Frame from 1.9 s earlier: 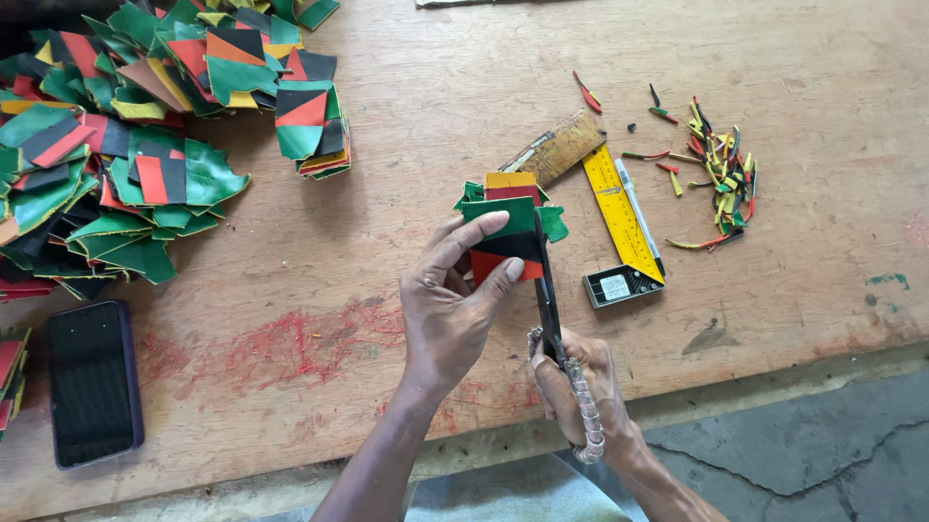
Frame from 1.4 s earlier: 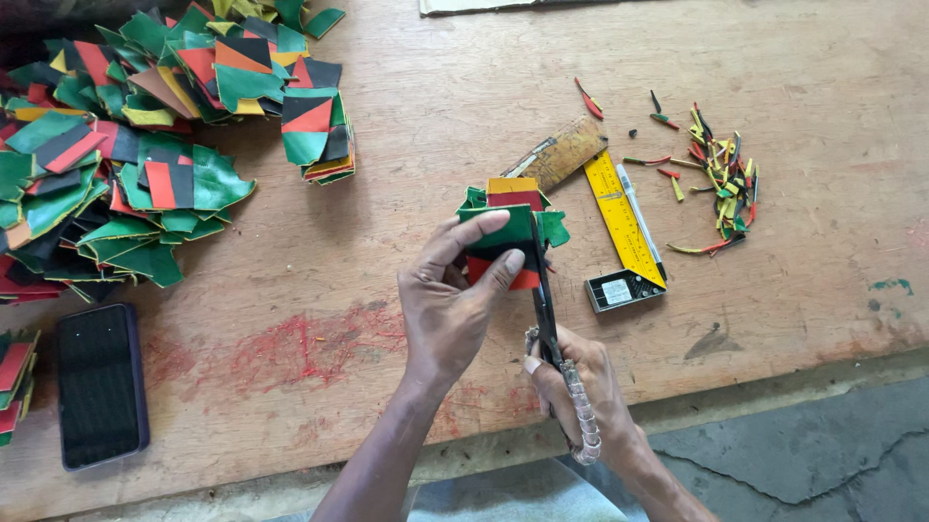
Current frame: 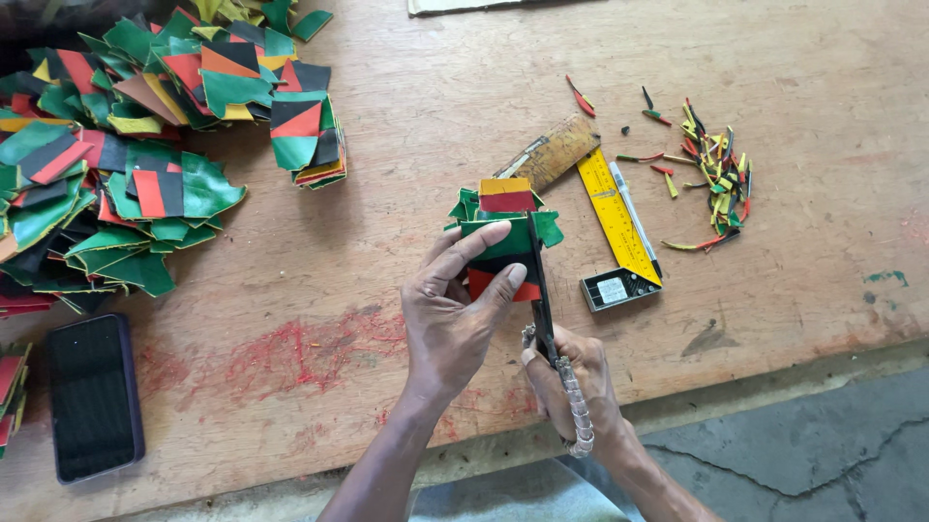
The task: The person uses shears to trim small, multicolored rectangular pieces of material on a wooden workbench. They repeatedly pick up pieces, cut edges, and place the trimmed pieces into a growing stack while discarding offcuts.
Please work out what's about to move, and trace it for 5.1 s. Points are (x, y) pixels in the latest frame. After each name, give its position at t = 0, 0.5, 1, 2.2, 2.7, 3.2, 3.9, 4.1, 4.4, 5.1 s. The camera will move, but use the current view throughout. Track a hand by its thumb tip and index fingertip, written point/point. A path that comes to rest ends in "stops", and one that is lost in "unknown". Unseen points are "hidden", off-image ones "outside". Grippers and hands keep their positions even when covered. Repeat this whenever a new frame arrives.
shears with wrapped handles: (546, 328) (560, 324) (566, 320) (587, 323) (583, 343) (552, 330) stops
green, black and orange patchwork piece: (502, 261) (519, 271) (479, 280) (375, 314) stops
yellow, red and green striped piece: (508, 203) (508, 203) (508, 203) (530, 228) (485, 218) (496, 232) stops
left hand: (524, 272)/(507, 223) (540, 287)/(525, 237) (484, 290)/(473, 248) (495, 238)/(483, 230) (489, 234)/(466, 193) (509, 253)/(493, 203) stops
right hand: (524, 349)/(533, 371) (532, 339)/(534, 345) (540, 340)/(540, 354) (555, 341)/(553, 361) (554, 377)/(559, 380) (531, 360)/(541, 356) (528, 347)/(539, 352) (525, 348)/(535, 352) (533, 348)/(534, 355) (536, 349)/(535, 359)

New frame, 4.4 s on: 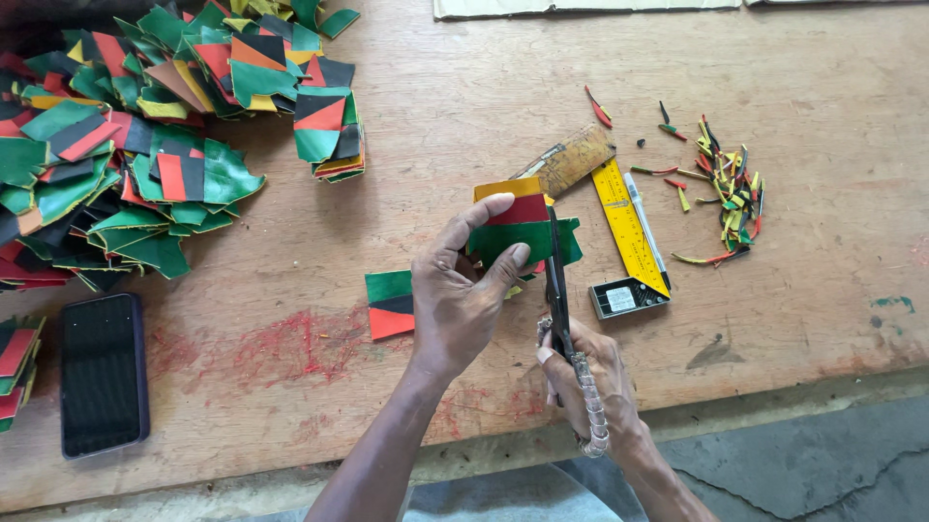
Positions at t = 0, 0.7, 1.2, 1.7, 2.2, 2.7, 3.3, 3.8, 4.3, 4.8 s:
shears with wrapped handles: (562, 328) (562, 326) (560, 323) (566, 318) (569, 314) (573, 315) (573, 317) (572, 315) (580, 307) (566, 338)
yellow, red and green striped piece: (514, 225) (517, 226) (517, 228) (524, 235) (531, 244) (538, 253) (540, 256) (539, 258) (520, 262) (505, 221)
left hand: (527, 250)/(509, 198) (528, 253)/(511, 200) (530, 258)/(514, 203) (539, 267)/(522, 211) (545, 277)/(530, 220) (551, 286)/(537, 229) (552, 291)/(542, 233) (552, 291)/(543, 235) (519, 257)/(505, 236) (518, 248)/(504, 208)

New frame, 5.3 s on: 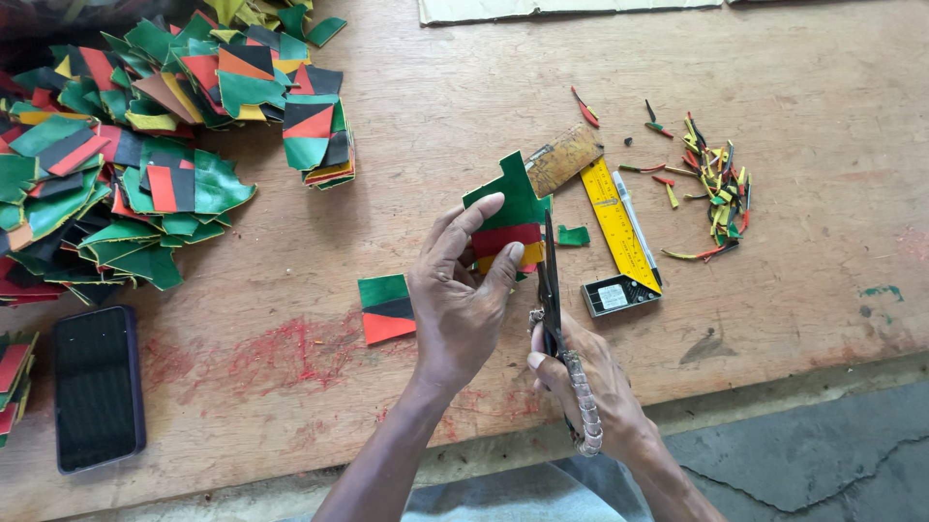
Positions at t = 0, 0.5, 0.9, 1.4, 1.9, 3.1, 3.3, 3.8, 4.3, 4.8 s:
yellow, red and green striped piece: (507, 219) (508, 218) (511, 218) (514, 219) (515, 220) (523, 227) (523, 230) (510, 237) (525, 251) (521, 253)
left hand: (521, 247)/(499, 195) (524, 250)/(502, 198) (526, 252)/(504, 201) (528, 251)/(508, 200) (529, 253)/(511, 201) (541, 266)/(524, 213) (540, 267)/(525, 212) (527, 254)/(515, 201) (542, 273)/(531, 218) (538, 273)/(526, 217)
right hand: (529, 351)/(541, 355) (532, 350)/(541, 353) (534, 349)/(539, 356) (536, 350)/(543, 361) (537, 348)/(542, 362) (542, 332)/(543, 346) (542, 335)/(543, 353) (527, 348)/(536, 359) (535, 340)/(542, 353) (532, 338)/(538, 358)

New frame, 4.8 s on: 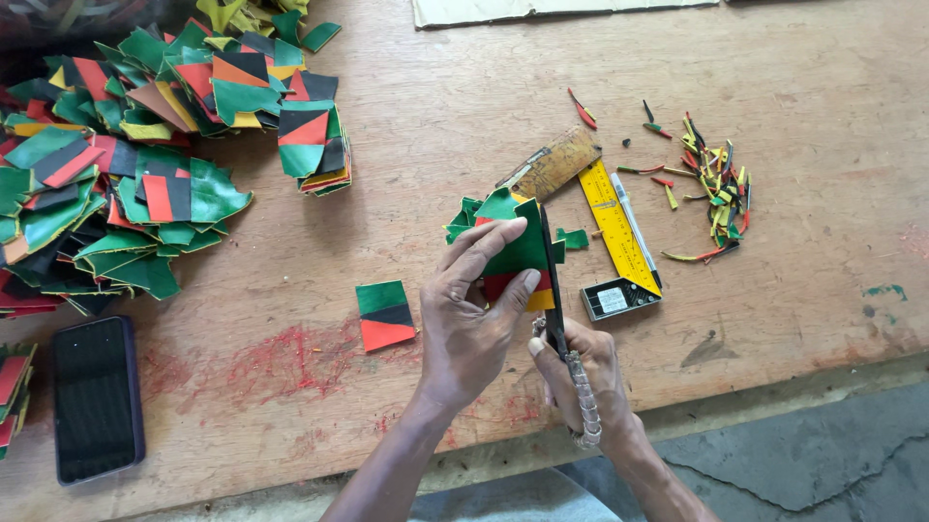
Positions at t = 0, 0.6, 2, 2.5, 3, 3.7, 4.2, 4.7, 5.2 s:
shears with wrapped handles: (556, 322) (567, 327) (580, 316) (579, 320) (558, 336) (541, 331) stops
yellow, red and green striped piece: (518, 258) (534, 276) (373, 313) stops
green, red and black diagonal piece: (493, 209) (493, 209) (493, 209) (502, 243) (487, 239) stops
left hand: (536, 277)/(523, 221) (552, 295)/(542, 241) (502, 252)/(457, 202) (495, 245)/(480, 231) (512, 256)/(495, 222) (512, 251)/(495, 200) stops
right hand: (531, 340)/(538, 360) (543, 342)/(545, 360) (558, 344)/(549, 357) (556, 345)/(547, 360) (539, 370)/(540, 374) (525, 360)/(530, 365) (527, 358)/(531, 366) stops

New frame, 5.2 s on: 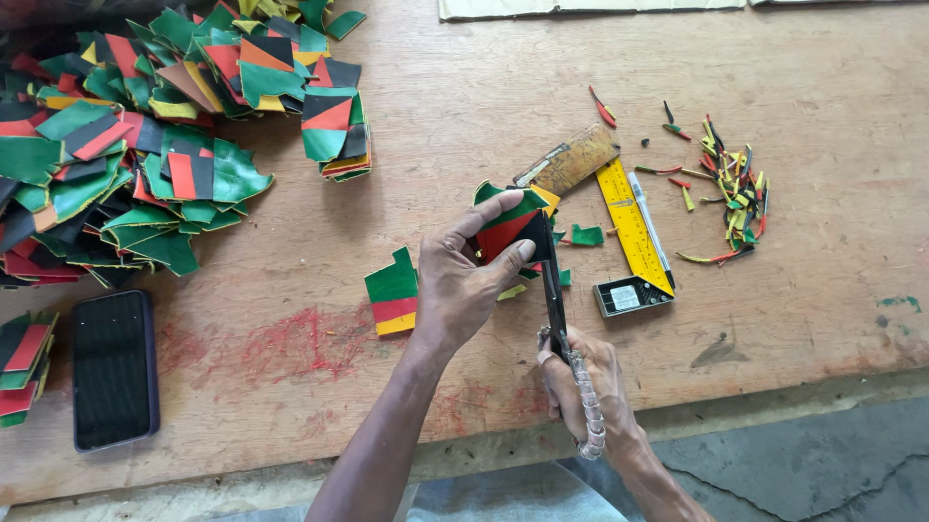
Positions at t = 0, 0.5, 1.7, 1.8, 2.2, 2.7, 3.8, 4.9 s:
green, red and black diagonal piece: (511, 228) (510, 228) (520, 240) (521, 240) (526, 250) (528, 254) (528, 273) (547, 286)
left hand: (532, 247)/(520, 195) (531, 249)/(518, 194) (546, 263)/(535, 202) (547, 263)/(536, 202) (546, 261)/(544, 217) (551, 261)/(546, 232) (540, 230)/(504, 189) (557, 242)/(523, 216)
right hand: (543, 348)/(545, 363) (543, 352)/(543, 366) (548, 339)/(549, 355) (548, 340)/(549, 354) (544, 332)/(549, 343) (549, 332)/(553, 347) (539, 346)/(546, 360) (554, 342)/(559, 363)

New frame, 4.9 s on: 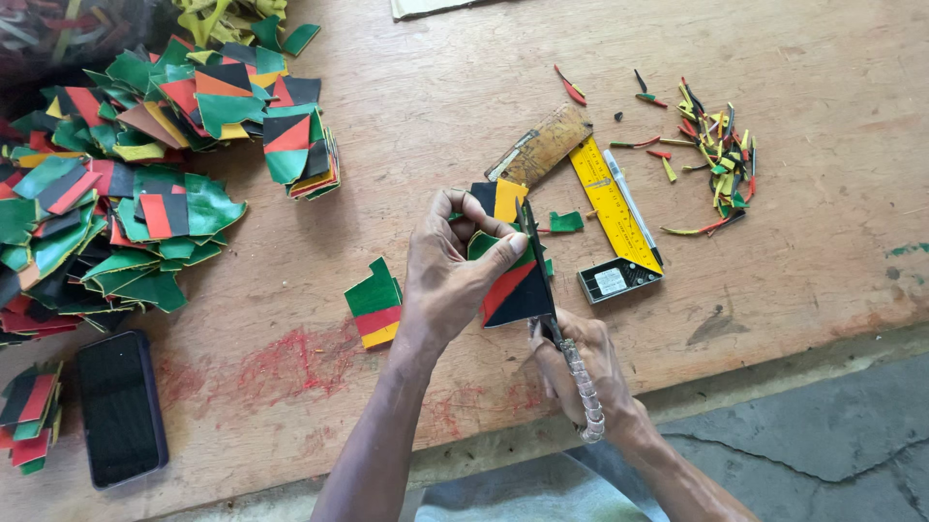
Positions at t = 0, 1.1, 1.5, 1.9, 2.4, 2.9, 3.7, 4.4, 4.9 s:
green, red and black diagonal piece: (515, 281) (494, 228) (479, 201) (478, 204) (478, 199) (482, 205) (488, 206) (495, 216) (493, 214)
left hand: (521, 236)/(485, 214) (479, 249)/(467, 202) (503, 246)/(476, 185) (505, 247)/(475, 180) (509, 245)/(474, 178) (502, 232)/(484, 181) (505, 231)/(487, 183) (509, 239)/(495, 197) (508, 237)/(492, 193)
right hand: (535, 335)/(543, 355) (542, 348)/(542, 344) (524, 351)/(532, 351) (521, 341)/(533, 345) (521, 338)/(534, 344) (525, 342)/(534, 352) (528, 340)/(534, 357) (525, 336)/(530, 342) (531, 335)/(532, 343)

